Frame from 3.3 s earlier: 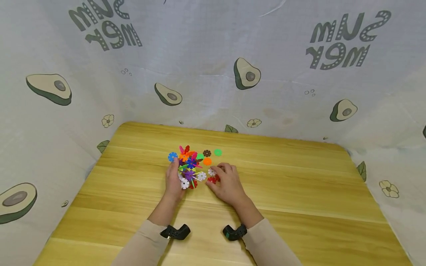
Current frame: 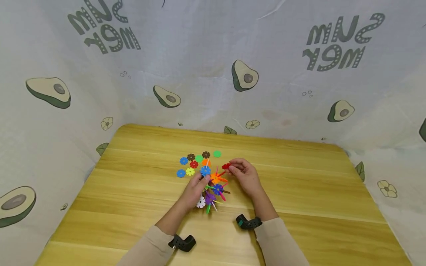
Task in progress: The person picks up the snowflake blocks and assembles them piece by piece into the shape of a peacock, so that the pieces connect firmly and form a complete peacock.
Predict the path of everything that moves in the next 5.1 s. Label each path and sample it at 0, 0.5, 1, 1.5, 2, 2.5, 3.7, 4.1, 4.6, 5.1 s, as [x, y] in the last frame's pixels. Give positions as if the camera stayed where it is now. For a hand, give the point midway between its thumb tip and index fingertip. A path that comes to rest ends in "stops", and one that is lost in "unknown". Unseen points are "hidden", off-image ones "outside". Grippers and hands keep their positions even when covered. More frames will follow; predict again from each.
multicolored snowflake block assembly: [212, 188] [216, 194] [215, 194] [216, 193] [212, 174] [202, 168] [196, 163] [197, 164] [190, 162] [192, 162]
red snowflake disc: [226, 166] [221, 171] [220, 173] [220, 171] hidden hidden hidden hidden hidden hidden
red snowflake disc: hidden hidden hidden hidden [233, 167] [233, 167] [221, 172] [220, 173] [213, 169] [214, 169]
left hand: [217, 180] [221, 179] [219, 178] [221, 179] [215, 171] [207, 167] [208, 165] [208, 166] [204, 163] [204, 164]
right hand: [237, 167] [233, 171] [230, 173] [233, 169] [236, 180] [240, 174] [229, 173] [227, 176] [226, 171] [225, 164]

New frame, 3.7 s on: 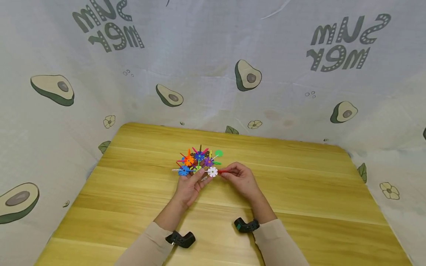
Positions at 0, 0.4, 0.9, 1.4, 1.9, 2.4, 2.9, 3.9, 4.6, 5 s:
multicolored snowflake block assembly: [198, 163] [199, 163] [192, 161] [194, 162] [195, 162] [196, 161] [198, 162] [199, 161] [225, 174] [258, 174]
red snowflake disc: [222, 171] [221, 173] [214, 168] [216, 169] [218, 172] [218, 173] [218, 175] hidden hidden hidden
green snowflake disc: [219, 154] [219, 154] [219, 154] [219, 156] [229, 170] [221, 168] [218, 168] [218, 171] [231, 191] hidden
left hand: [210, 165] [210, 165] [206, 162] [206, 164] [208, 166] [206, 165] [206, 166] [207, 166] [221, 176] [208, 168]
right hand: [231, 173] [229, 176] [228, 171] [227, 164] [234, 170] [230, 169] [228, 172] [229, 172] [240, 162] [273, 162]

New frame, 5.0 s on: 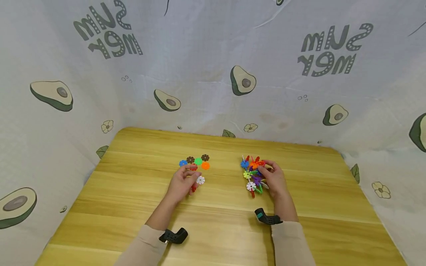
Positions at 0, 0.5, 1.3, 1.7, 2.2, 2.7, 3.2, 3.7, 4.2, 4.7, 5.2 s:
multicolored snowflake block assembly: [254, 175] [256, 167] [264, 176] stops
yellow snowflake disc: [190, 174] [190, 174] [197, 181] [196, 183] [199, 176] [200, 177] [193, 169] [192, 169] [197, 174] stops
white snowflake disc: [200, 180] [200, 180] [205, 181] [210, 174] [207, 176] [207, 177] [198, 166] [198, 166] [199, 167] [200, 167] [203, 168]
red snowflake disc: [193, 188] [193, 188] [193, 188] [193, 188] [193, 188] [193, 188] [193, 188] [200, 184] [204, 175] stops
left hand: [205, 171] [197, 174] [203, 182] [205, 183] [203, 175] [204, 176] [197, 168] [198, 170] [202, 173] stops
right hand: [268, 164] [258, 160] [211, 182] [219, 174] [216, 178] [213, 180] [203, 186] [206, 186] [211, 178] stops

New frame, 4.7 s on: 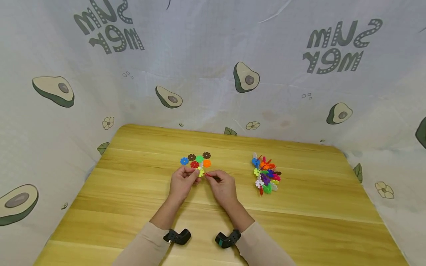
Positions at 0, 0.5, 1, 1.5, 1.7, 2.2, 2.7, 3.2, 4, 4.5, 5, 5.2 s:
yellow snowflake disc: [200, 172] [202, 173] [193, 166] [198, 168] [200, 169] [200, 168] [198, 167] [198, 169] [191, 167] [195, 170] stops
white snowflake disc: [202, 166] [204, 166] [186, 164] [191, 168] [192, 169] [192, 168] [190, 168] [190, 170] hidden hidden hidden hidden
red snowflake disc: [208, 175] [208, 176] [195, 162] [198, 160] [199, 161] [199, 160] [196, 159] [197, 162] [185, 163] [187, 171] [191, 173] [192, 175]
orange snowflake disc: [207, 163] [207, 163] [205, 170] [216, 173] [217, 174] [210, 170] [205, 171] [203, 173] [196, 170] [201, 169] stops
brown snowflake disc: [206, 155] [206, 155] [206, 155] [206, 155] [206, 155] [206, 155] [206, 155] [206, 155] [213, 167] [217, 169] [207, 172] [207, 172]
left hand: [205, 173] [206, 173] [197, 165] [202, 168] [203, 169] [204, 169] [203, 169] [202, 171] [198, 166] [204, 171] stops
right hand: [212, 176] [212, 176] [212, 173] [219, 173] [219, 174] [213, 171] [211, 173] [210, 174] [216, 168] [222, 170] [214, 176] [214, 176]

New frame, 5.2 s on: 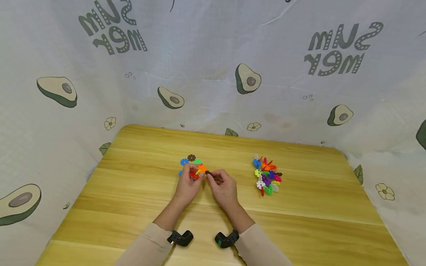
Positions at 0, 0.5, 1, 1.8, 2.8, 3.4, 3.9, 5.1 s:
multicolored snowflake block assembly: [267, 176] [267, 176] [267, 176] [260, 175] [250, 175] [249, 175] [226, 170] [224, 174]
yellow snowflake disc: [199, 171] [200, 173] [202, 175] [205, 178] [206, 179] stops
red snowflake disc: [194, 175] [195, 176] [205, 181] [204, 184] [205, 186] [206, 186] [207, 184] [209, 186]
right hand: [215, 176] [215, 176] [218, 173] [271, 167] [263, 168] [261, 171] [237, 168] [233, 171]

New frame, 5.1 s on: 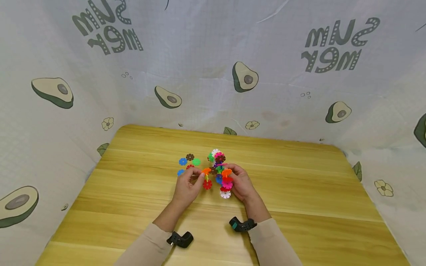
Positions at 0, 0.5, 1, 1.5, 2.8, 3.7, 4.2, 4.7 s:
multicolored snowflake block assembly: [222, 173] [219, 171] [229, 173] [256, 172] [263, 173] stops
yellow snowflake disc: [207, 178] [205, 176] [219, 177] [247, 171] [258, 167] stops
white snowflake disc: hidden hidden [212, 177] [240, 168] [251, 161] stops
red snowflake disc: [208, 185] [206, 183] [219, 184] [242, 176] [250, 155] stops
orange snowflake disc: [207, 171] [205, 170] [221, 172] [252, 167] hidden hidden hidden hidden
blue snowflake disc: [180, 173] [180, 173] [180, 173] [184, 174] [188, 175] [193, 179] [195, 173] [196, 174]
red snowflake disc: [190, 167] [190, 167] [190, 167] [190, 167] [201, 176] [207, 173] stops
left hand: [212, 177] [210, 175] [216, 176] [200, 170] [198, 176] [201, 176] [200, 171] [201, 172]
right hand: [232, 170] [234, 163] [242, 165] [269, 165] [208, 181] [212, 176] stops

